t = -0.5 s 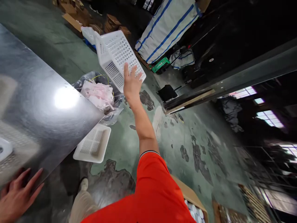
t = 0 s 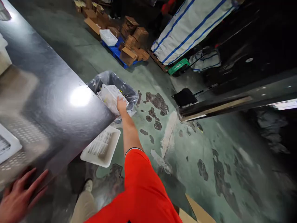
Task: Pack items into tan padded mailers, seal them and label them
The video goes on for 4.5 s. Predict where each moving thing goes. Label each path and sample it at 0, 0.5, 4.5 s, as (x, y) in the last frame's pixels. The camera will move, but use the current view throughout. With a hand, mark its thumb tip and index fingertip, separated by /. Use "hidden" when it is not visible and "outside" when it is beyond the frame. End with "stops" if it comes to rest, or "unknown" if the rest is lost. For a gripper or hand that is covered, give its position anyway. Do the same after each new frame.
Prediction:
white perforated plastic basket: (113, 98) (133, 82) hidden
right hand: (120, 103)/(118, 97) (143, 102)/(140, 91) unknown

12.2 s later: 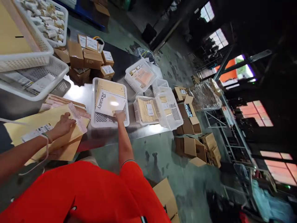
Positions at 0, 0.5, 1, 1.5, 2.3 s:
tan padded mailer with label: (41, 128) (38, 135) (37, 135) (39, 140) (43, 136)
flat white beauty packet: (110, 103) (93, 105) (79, 126) hidden hidden
left hand: (72, 123)/(74, 123) (69, 126)/(66, 125) (64, 128)/(67, 126) (66, 125)/(69, 122) (68, 140)/(64, 125)
right hand: (115, 113)/(122, 112) (107, 116)/(110, 110) (89, 128)/(91, 123) (65, 131)/(65, 131) (68, 108)/(66, 107)

